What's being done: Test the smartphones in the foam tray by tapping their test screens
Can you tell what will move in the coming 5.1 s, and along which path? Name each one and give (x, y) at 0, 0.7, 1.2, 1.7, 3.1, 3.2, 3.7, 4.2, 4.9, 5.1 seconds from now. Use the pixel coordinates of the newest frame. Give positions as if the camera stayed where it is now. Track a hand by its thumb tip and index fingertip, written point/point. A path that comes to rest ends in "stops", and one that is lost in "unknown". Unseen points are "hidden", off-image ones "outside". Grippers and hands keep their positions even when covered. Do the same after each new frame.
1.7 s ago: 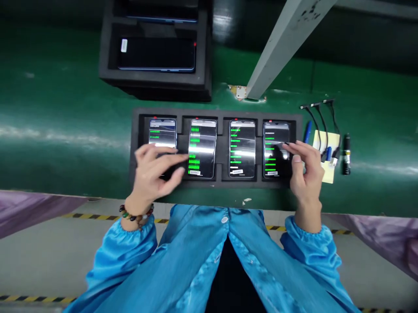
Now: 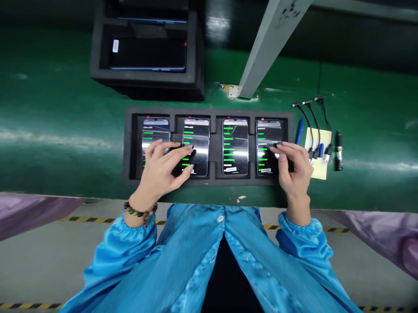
black foam tray with four phones: (210, 146) (210, 146) (210, 146) (210, 146) (210, 146) (210, 146) (210, 146) (221, 150) (224, 150) (224, 150)
left hand: (190, 166)/(193, 152) (148, 158)/(152, 150) (144, 158)/(147, 151) (143, 156)/(147, 148) (133, 170)/(143, 160) (132, 168)/(141, 158) (133, 156)/(140, 146) (137, 153)/(135, 137) (153, 161)/(152, 144) (154, 178)/(153, 163)
right hand: (283, 157)/(275, 149) (230, 169)/(221, 162) (245, 159)/(236, 148) (240, 159)/(229, 147) (211, 160)/(198, 152) (223, 157)/(210, 149) (284, 156)/(273, 146) (235, 149)/(224, 136) (200, 157)/(188, 145) (203, 173)/(187, 163)

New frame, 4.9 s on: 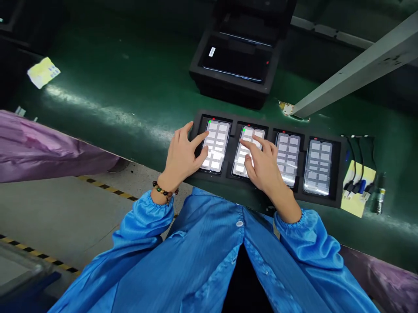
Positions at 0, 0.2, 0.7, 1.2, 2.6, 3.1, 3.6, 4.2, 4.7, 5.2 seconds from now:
left hand: (205, 147)/(207, 133) (201, 162)/(204, 150) (201, 176)/(207, 169) (214, 182)/(221, 173) (221, 140)/(229, 126) (202, 132)/(207, 124) (213, 133)/(219, 124) (207, 133)/(213, 123) (211, 138)/(218, 129) (213, 143)/(219, 135)
right hand: (249, 156)/(240, 143) (247, 171)/(236, 158) (250, 186)/(236, 175) (265, 189)/(252, 176) (267, 150)/(262, 134) (251, 143)/(245, 129) (258, 145)/(251, 132) (253, 141)/(246, 128) (262, 145)/(253, 134) (260, 151)/(250, 139)

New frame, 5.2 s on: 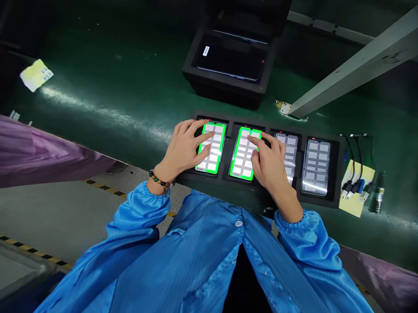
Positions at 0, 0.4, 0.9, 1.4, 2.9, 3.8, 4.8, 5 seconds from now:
left hand: (209, 145)/(215, 136) (203, 166)/(210, 157) (200, 161)/(210, 151) (211, 141)/(217, 129) (190, 173)/(197, 168) (196, 170)/(202, 164) (211, 167)/(218, 157) (207, 162)/(213, 154)
right hand: (257, 152)/(247, 140) (255, 172)/(244, 158) (255, 173)/(244, 159) (255, 172)/(244, 159) (255, 179)/(243, 175) (247, 178)/(235, 169) (257, 169)/(246, 161) (264, 167)/(254, 159)

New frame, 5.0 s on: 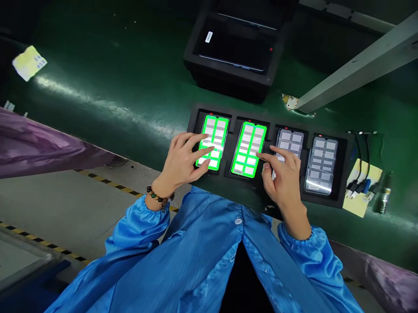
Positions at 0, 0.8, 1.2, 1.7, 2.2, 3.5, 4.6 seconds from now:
left hand: (208, 158)/(214, 150) (201, 147)/(206, 137) (211, 147)/(216, 138) (221, 142)/(225, 132) (221, 141)/(224, 131) (255, 146)/(263, 133) (239, 192)/(247, 186)
right hand: (267, 165)/(257, 156) (253, 154)/(244, 144) (270, 156)/(260, 147) (255, 146)/(246, 135) (256, 145)/(247, 136) (306, 157)/(301, 145) (292, 204)/(283, 199)

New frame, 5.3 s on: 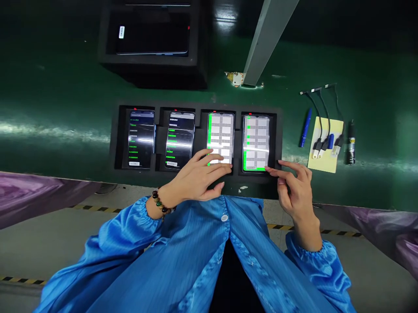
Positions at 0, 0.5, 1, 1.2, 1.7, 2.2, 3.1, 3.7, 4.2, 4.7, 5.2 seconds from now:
left hand: (221, 182)/(233, 171) (220, 163)/(234, 152) (221, 138)/(233, 129) (222, 133)/(233, 122) (225, 136)/(235, 124) (209, 131)/(215, 119) (218, 135)/(225, 125) (211, 171)/(222, 165) (204, 168)/(216, 164) (218, 172)/(229, 165) (214, 164)/(226, 154)
right hand: (280, 181)/(268, 174) (279, 165)/(269, 155) (277, 144)/(267, 132) (276, 137)/(265, 125) (275, 139)/(267, 127) (257, 132)/(246, 122) (266, 136)/(255, 127) (270, 171)/(257, 165) (271, 172)/(257, 162) (280, 172)/(267, 162) (261, 163)/(247, 154)

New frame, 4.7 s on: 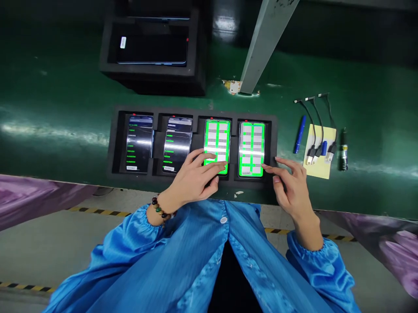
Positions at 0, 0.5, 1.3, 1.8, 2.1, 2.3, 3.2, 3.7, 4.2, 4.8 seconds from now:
left hand: (214, 177)/(225, 171) (211, 170)/(222, 160) (202, 172)/(210, 169) (200, 159)/(208, 152) (201, 159)/(210, 152) (208, 160)/(217, 152) (218, 165)/(229, 156) (204, 160)/(211, 153) (203, 158)/(211, 148) (204, 153)/(213, 142)
right hand: (274, 178)/(262, 169) (256, 169)/(242, 160) (254, 136)/(243, 130) (253, 162)/(238, 154) (252, 140)/(241, 131) (264, 146)/(253, 137) (265, 164)/(253, 153) (272, 165)/(262, 156) (266, 160)/(255, 149) (268, 155)/(258, 147)

